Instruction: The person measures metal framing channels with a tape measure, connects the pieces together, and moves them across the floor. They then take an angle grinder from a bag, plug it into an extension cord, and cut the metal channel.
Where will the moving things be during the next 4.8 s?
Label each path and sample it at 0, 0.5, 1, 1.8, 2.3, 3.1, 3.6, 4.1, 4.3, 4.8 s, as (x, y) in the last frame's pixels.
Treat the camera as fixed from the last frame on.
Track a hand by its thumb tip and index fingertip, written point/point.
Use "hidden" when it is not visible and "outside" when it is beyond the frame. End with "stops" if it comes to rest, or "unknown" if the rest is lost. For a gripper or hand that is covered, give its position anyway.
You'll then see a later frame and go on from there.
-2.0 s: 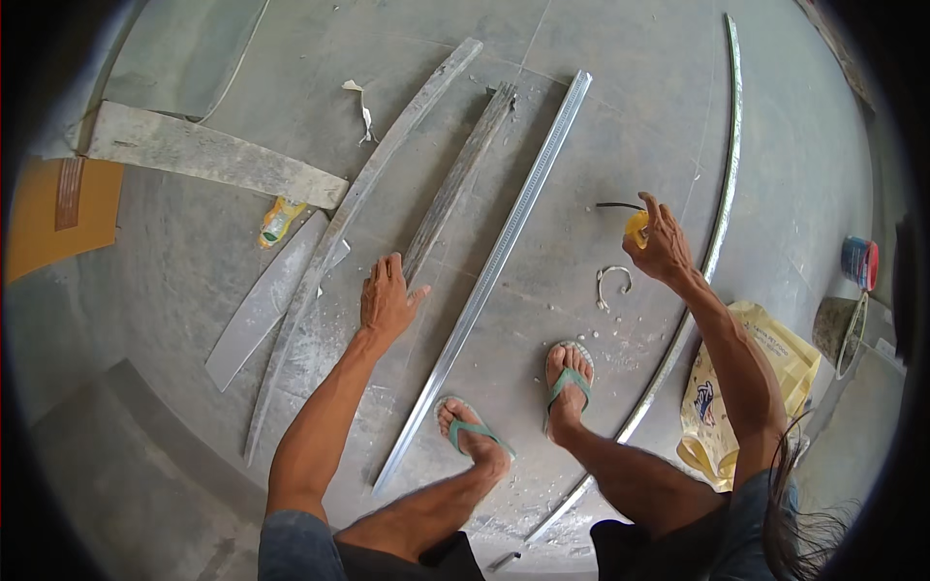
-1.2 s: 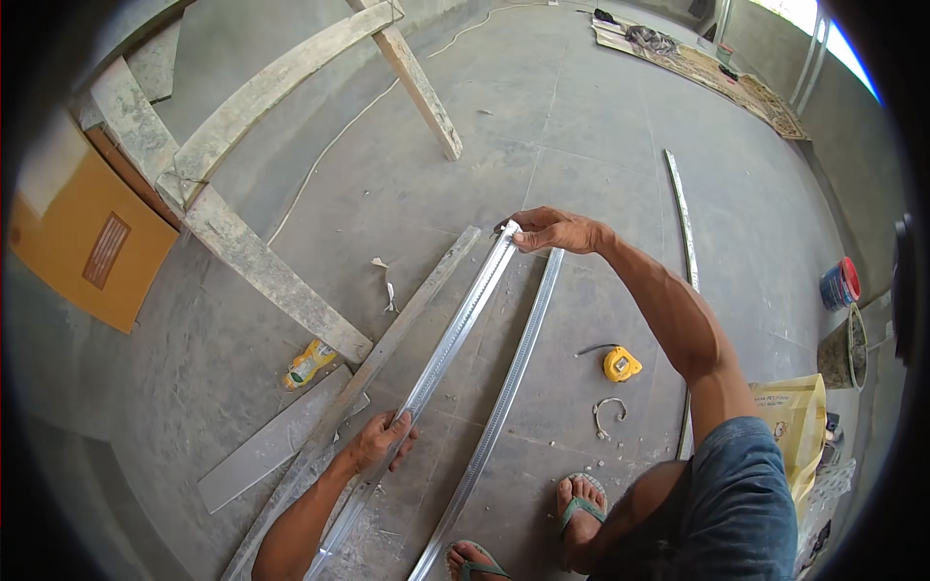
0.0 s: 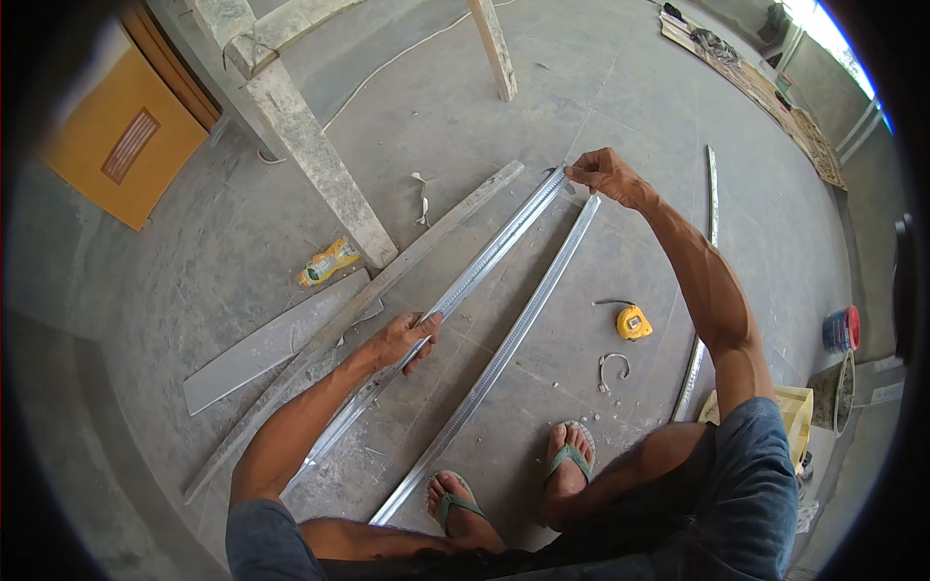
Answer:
yellow tape measure: (632, 322) (632, 322) (634, 320) (469, 365) (416, 369) (432, 345) (431, 366) (426, 370) (435, 349) (355, 380)
silver metal framing channel: (449, 301) (428, 322) (415, 327) (419, 309) stops
left hand: (438, 314)/(430, 343) (453, 306)/(443, 317) (441, 313)/(429, 296) (395, 300)/(438, 331) (396, 317)/(433, 335) (445, 343)/(425, 306) (419, 325)/(447, 328) (425, 316)/(459, 352) (434, 313)/(434, 324) (368, 376)/(357, 387)
right hand: (564, 172)/(572, 178) (592, 181)/(603, 181) (636, 327)/(653, 299) (502, 374)/(477, 320) (445, 346)/(445, 344) (445, 333)/(441, 334) (447, 337)/(446, 340) (452, 348)/(442, 342) (446, 334)/(443, 333) (542, 200)/(543, 195)

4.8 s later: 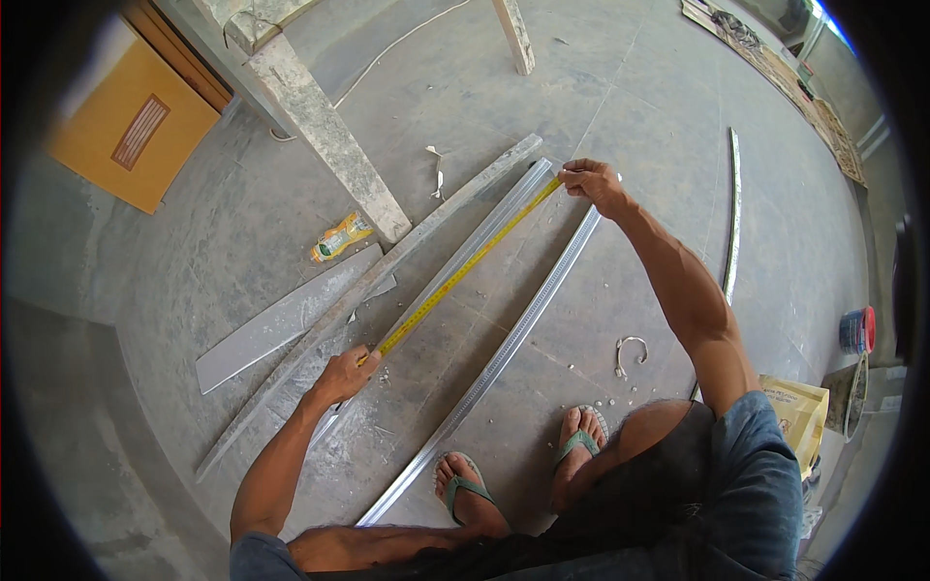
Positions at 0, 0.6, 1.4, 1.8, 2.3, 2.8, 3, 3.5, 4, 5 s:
yellow tape measure: (363, 360) (306, 420) (300, 454) (305, 446) (306, 450) (317, 433) (341, 413) (367, 384) stops
left hand: (378, 356)/(366, 367) (318, 419)/(315, 423) (311, 451)/(301, 445) (314, 445)/(307, 440) (315, 444)/(308, 439) (324, 437)/(317, 431) (343, 413)/(336, 409) (369, 388)/(360, 385) stops
right hand: (557, 178)/(559, 173) (548, 157)/(551, 155) (543, 156)/(543, 156) (552, 142)/(559, 131) (446, 308)/(406, 286) (456, 279)/(420, 264) (486, 243)/(450, 225) (519, 227)/(492, 210) (502, 246)/(465, 229) (388, 337)/(394, 333)

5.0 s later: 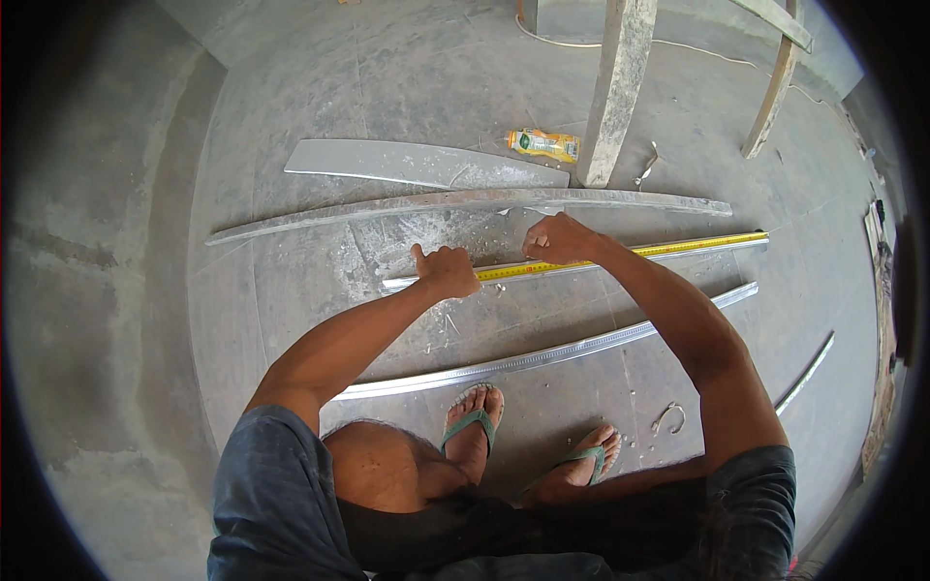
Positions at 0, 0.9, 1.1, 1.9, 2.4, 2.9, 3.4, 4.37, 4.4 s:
yellow tape measure: (469, 275) (472, 273) (470, 272) (470, 271) (473, 272) (493, 313) (511, 317) (485, 327) (487, 325)
left hand: (465, 281)/(456, 272) (466, 281)/(458, 273) (467, 280)/(458, 272) (468, 280)/(460, 271) (471, 281)/(463, 271) (500, 317)/(491, 312) (519, 322)/(513, 318) (501, 338)/(495, 296) (501, 335)/(495, 295)
right hand: (527, 252)/(530, 252) (513, 261)/(515, 258) (510, 261)/(514, 257) (509, 258)/(526, 257) (518, 262)/(523, 260) (513, 265)/(513, 266) stops

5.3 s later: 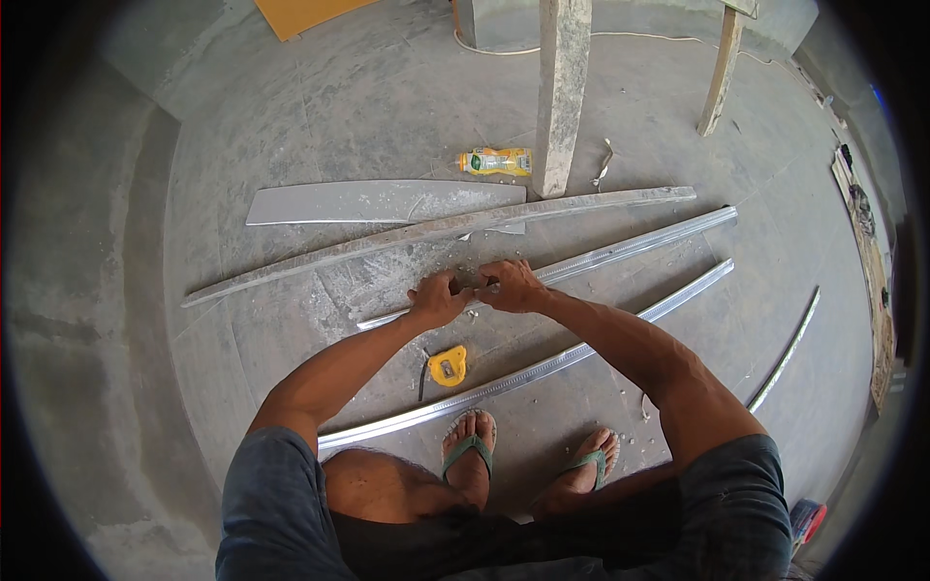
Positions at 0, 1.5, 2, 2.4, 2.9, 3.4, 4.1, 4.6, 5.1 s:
silver metal framing channel: (559, 270) (816, 173) hidden hidden hidden hidden hidden hidden hidden
left hand: (470, 296)/(455, 292) (504, 155)/(398, 254) unknown
right hand: (479, 299)/(486, 286) outside outside unknown

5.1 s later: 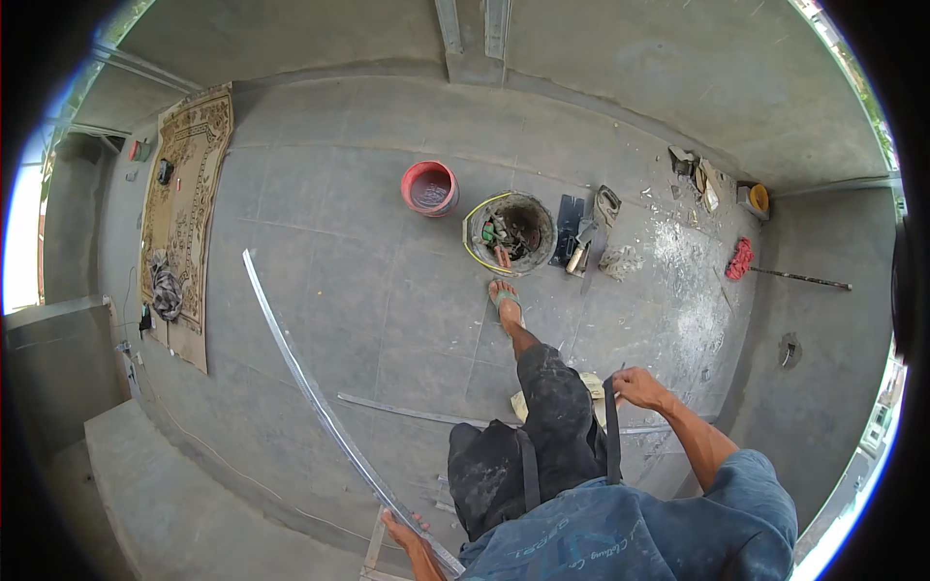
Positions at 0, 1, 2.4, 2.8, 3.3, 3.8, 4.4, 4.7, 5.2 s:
silver metal framing channel: (323, 414) (293, 350) (417, 355) (470, 361) (513, 403) (504, 401) (497, 403) (494, 399) (491, 396)
small metal nail: hidden hidden (445, 312) (397, 438) (432, 452) (431, 455) (436, 459) (432, 454) (428, 451)
left hand: (380, 508)/(397, 506) (359, 449)/(384, 450) (404, 456)/(410, 473) (411, 442)/(411, 443) (430, 451)/(422, 448) (431, 450)/(424, 449) (436, 452)/(430, 459) (432, 449)/(430, 456) (430, 448)/(427, 455)
right hand: (614, 386)/(609, 390) (534, 223)/(535, 222) (440, 298)/(452, 293) (414, 435)/(403, 427) (444, 455)/(444, 447) (440, 456)/(440, 448) (445, 461)/(443, 451) (441, 454)/(439, 446) (438, 451)/(438, 443)

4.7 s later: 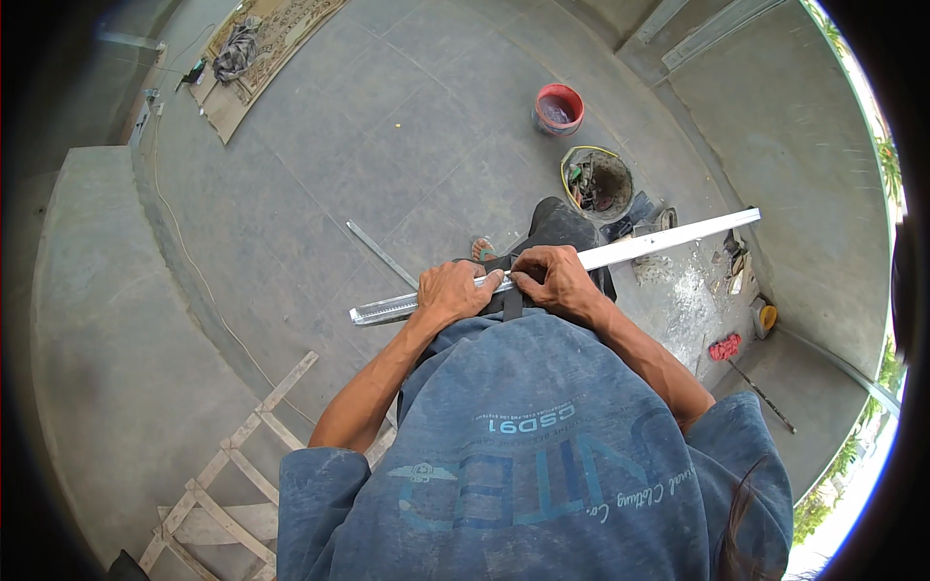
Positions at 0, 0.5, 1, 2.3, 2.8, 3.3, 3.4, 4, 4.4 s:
silver metal framing channel: (581, 260) (582, 255) (579, 258) (416, 221) (371, 293) (352, 344) (351, 345) (396, 380) (381, 378)
small metal nail: (509, 275) (506, 270) (508, 272) hidden hidden hidden hidden (414, 172) (346, 171)
left hand: (499, 276)/(478, 289) (498, 273)/(477, 286) (499, 274)/(481, 281) (450, 276)/(434, 288) (470, 333)/(462, 348) (437, 379)/(443, 388) (435, 380)/(443, 388) (476, 387)/(488, 393) (457, 366)/(474, 376)
right hand: (520, 277)/(519, 271) (520, 272)/(519, 268) (518, 276)/(518, 272) (500, 76)/(502, 80) (451, 115)/(456, 112) (484, 155)/(483, 152) (491, 158)/(490, 154) (418, 174)/(416, 171) (350, 169)/(348, 168)

